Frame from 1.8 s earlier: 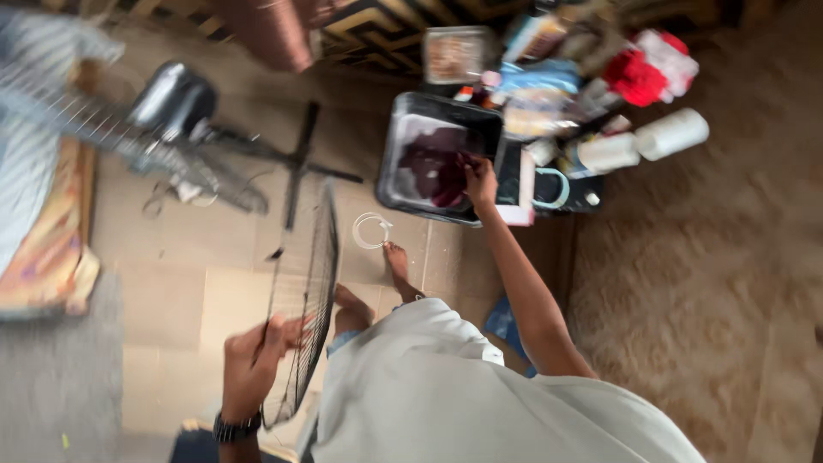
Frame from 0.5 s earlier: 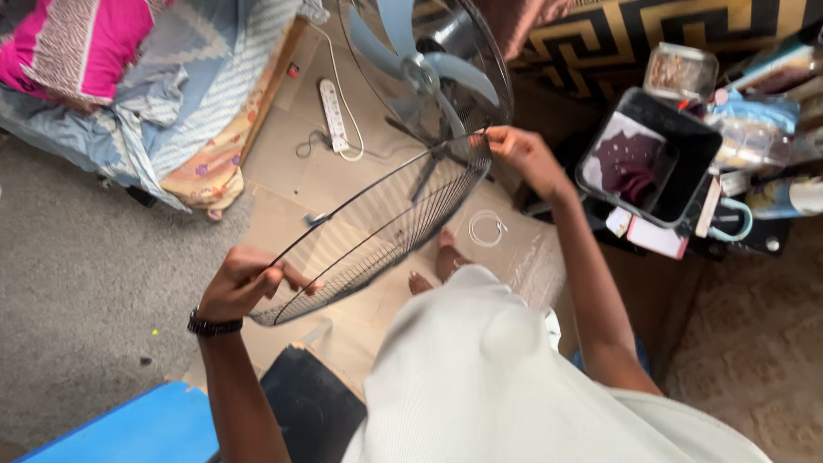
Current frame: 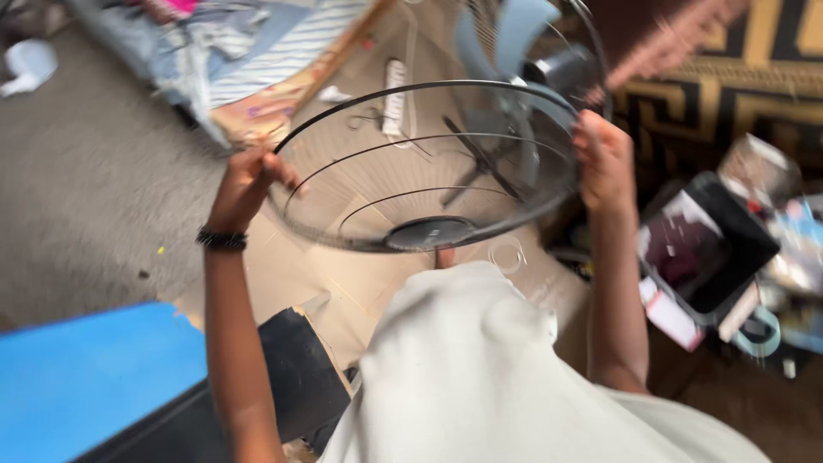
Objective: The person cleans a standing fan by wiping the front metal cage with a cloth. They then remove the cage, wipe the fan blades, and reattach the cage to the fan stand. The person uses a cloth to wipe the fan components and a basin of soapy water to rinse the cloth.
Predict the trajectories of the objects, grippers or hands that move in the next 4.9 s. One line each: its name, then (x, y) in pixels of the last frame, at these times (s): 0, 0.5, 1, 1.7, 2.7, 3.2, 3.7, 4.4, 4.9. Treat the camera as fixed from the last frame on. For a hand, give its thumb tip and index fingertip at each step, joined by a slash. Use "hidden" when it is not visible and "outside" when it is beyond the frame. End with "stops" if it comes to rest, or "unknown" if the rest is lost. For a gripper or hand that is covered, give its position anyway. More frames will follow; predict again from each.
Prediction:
round wire front fan cage: (427, 174) (455, 94) (410, 36) (375, 35) (386, 46) (384, 47) (355, 72) (303, 82) (366, 101)
left hand: (267, 160)/(278, 182) (241, 94)/(283, 103) (248, 11)/(279, 25) (286, 53)/(308, 63) (250, 6)/(280, 20) outside/(275, 12) (244, 79)/(263, 97) (338, 140)/(355, 142) (280, 76)/(282, 77)
right hand: (591, 122)/(579, 130) (641, 118)/(626, 119) (602, 54)/(575, 80) outside (557, 70)/(543, 75) (554, 75)/(531, 70) (466, 132)/(438, 133) (367, 117)/(366, 136) (360, 86)/(377, 96)

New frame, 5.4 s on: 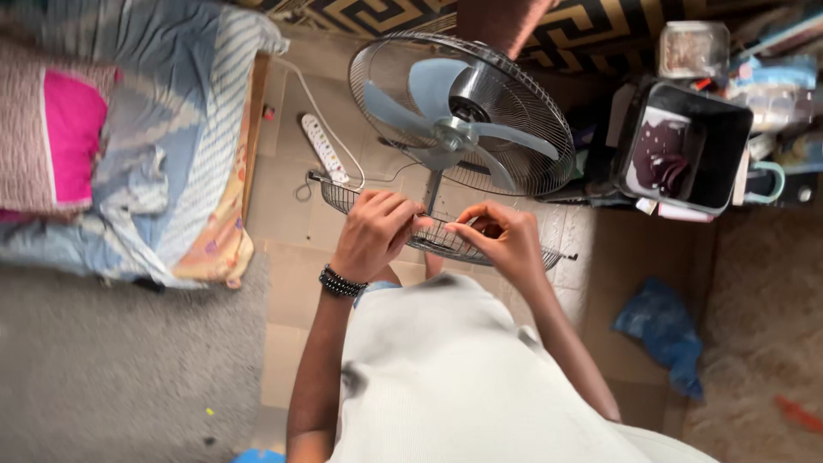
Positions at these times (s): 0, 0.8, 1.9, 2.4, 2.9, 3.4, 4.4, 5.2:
round wire front fan cage: (437, 234) (436, 111) (477, 79) (471, 87) (474, 103) (474, 107) (470, 130) (473, 149)
left hand: (428, 221)/(419, 209) (443, 74)/(435, 72) (477, 50)/(478, 42) (465, 77)/(478, 55) (455, 88)/(462, 80) (447, 94)/(455, 88) (438, 121)/(447, 117) (438, 108)/(444, 103)
right hand: (453, 227)/(461, 220) (476, 95)/(486, 88) (512, 70)/(518, 65) (506, 94)/(509, 87) (491, 112)/(497, 99) (489, 116)/(497, 105) (566, 139)/(571, 139) (589, 178)/(568, 192)

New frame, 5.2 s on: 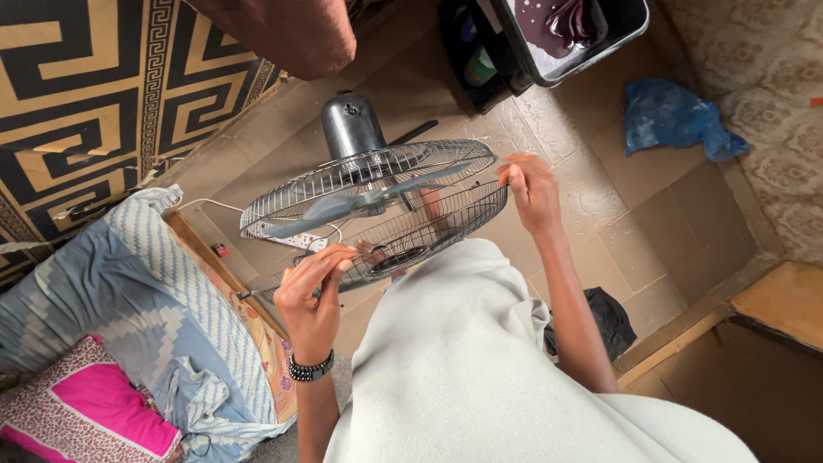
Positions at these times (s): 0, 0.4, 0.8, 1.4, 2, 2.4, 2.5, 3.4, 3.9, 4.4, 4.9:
round wire front fan cage: (401, 244) (406, 248) (403, 251) (392, 235) stops
left hand: (345, 259)/(345, 250) (334, 258)/(334, 250) (338, 256)/(336, 248) (340, 215)/(334, 208) (343, 206)/(334, 201) (348, 209)/(324, 199) (349, 211)/(325, 200) (351, 215)/(329, 208) (350, 213)/(327, 207) (356, 222)/(332, 218) (363, 228)/(336, 232)
right hand: (511, 166)/(504, 180) (514, 178)/(504, 190) (519, 178)/(502, 187) (525, 153)/(509, 175) (526, 154)/(510, 173) (526, 156)/(519, 170) (526, 157)/(522, 167) (534, 155)/(532, 161) (526, 154)/(523, 164) stops

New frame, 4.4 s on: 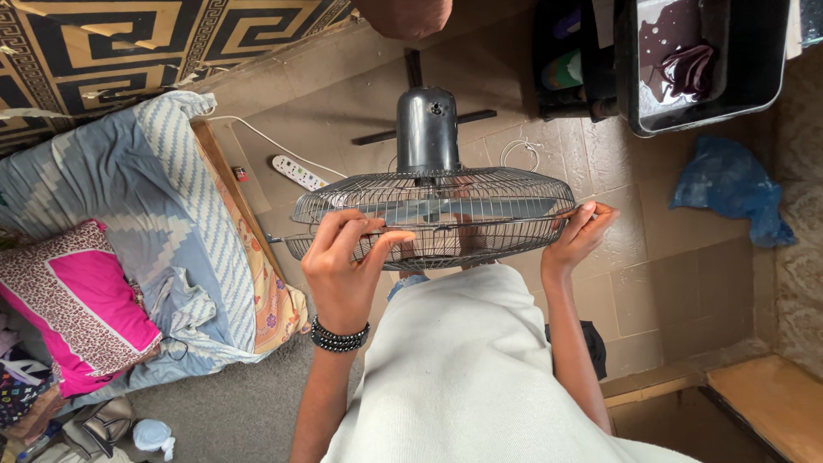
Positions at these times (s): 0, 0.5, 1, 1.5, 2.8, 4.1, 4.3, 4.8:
round wire front fan cage: (432, 242) (428, 243) (429, 250) (425, 241) (428, 234) (423, 238) (422, 243) (410, 236)
left hand: (399, 233)/(377, 221) (405, 242)/(376, 237) (415, 261)/(397, 241) (410, 248)/(397, 241) (413, 238)/(399, 229) (413, 237)/(414, 220) (410, 242)/(411, 222) (269, 209)/(293, 188)
right hand: (591, 205)/(584, 209) (584, 204)/(582, 211) (601, 220)/(576, 223) (453, 255)/(455, 233) (453, 242)/(455, 222) (456, 240)/(456, 224) (450, 240)/(453, 222) (448, 233)/(456, 216)

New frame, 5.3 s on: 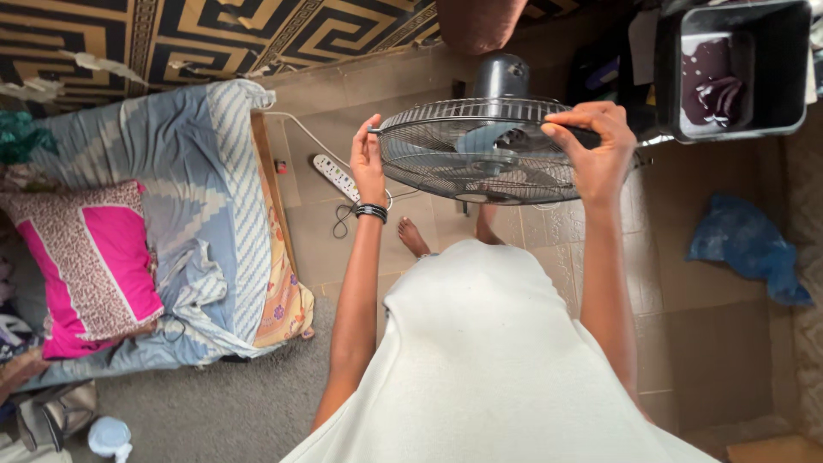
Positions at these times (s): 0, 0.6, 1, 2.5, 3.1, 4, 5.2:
round wire front fan cage: (489, 162) (511, 152) (520, 158) (516, 150) (522, 147) (519, 147) (491, 160)
left hand: (372, 135)/(375, 121) (421, 124)/(411, 104) (555, 128)/(549, 89) (532, 118)/(523, 92) (531, 116)/(522, 93) (522, 117)/(523, 92) (387, 132)/(376, 116)
right hand: (541, 129)/(554, 116) (545, 120)/(557, 106) (568, 129)/(579, 111) (625, 150)/(632, 139) (627, 152)/(630, 139) (629, 149)/(619, 124) (478, 154)/(505, 103)

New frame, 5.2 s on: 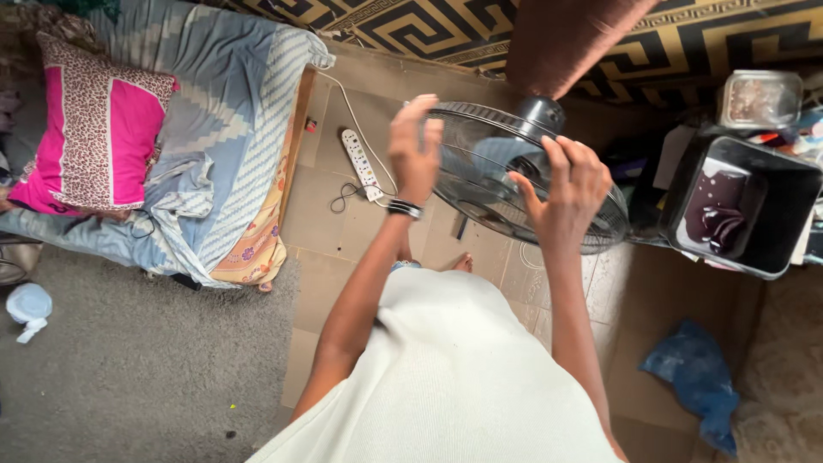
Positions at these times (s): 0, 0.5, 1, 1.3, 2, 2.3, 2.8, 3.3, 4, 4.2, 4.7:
round wire front fan cage: (514, 186) (499, 184) (497, 177) (497, 173) (503, 175) (502, 173) (502, 184) stops
left hand: (433, 122)/(430, 103) (412, 123)/(413, 118) (419, 120)/(422, 120) (417, 111)/(425, 106) (414, 101)/(422, 99) (421, 114)/(425, 107) (425, 126)/(425, 121) (421, 113)/(430, 117) (423, 108)/(427, 106) (425, 109)/(428, 111) (422, 112)/(428, 117)
right hand: (505, 176)/(548, 141) (497, 175)/(546, 150) (499, 174)/(545, 152) (501, 171)/(547, 152) (499, 171)/(545, 151) (501, 168)/(549, 149) (430, 119)/(440, 94) (430, 114)/(441, 113) stops

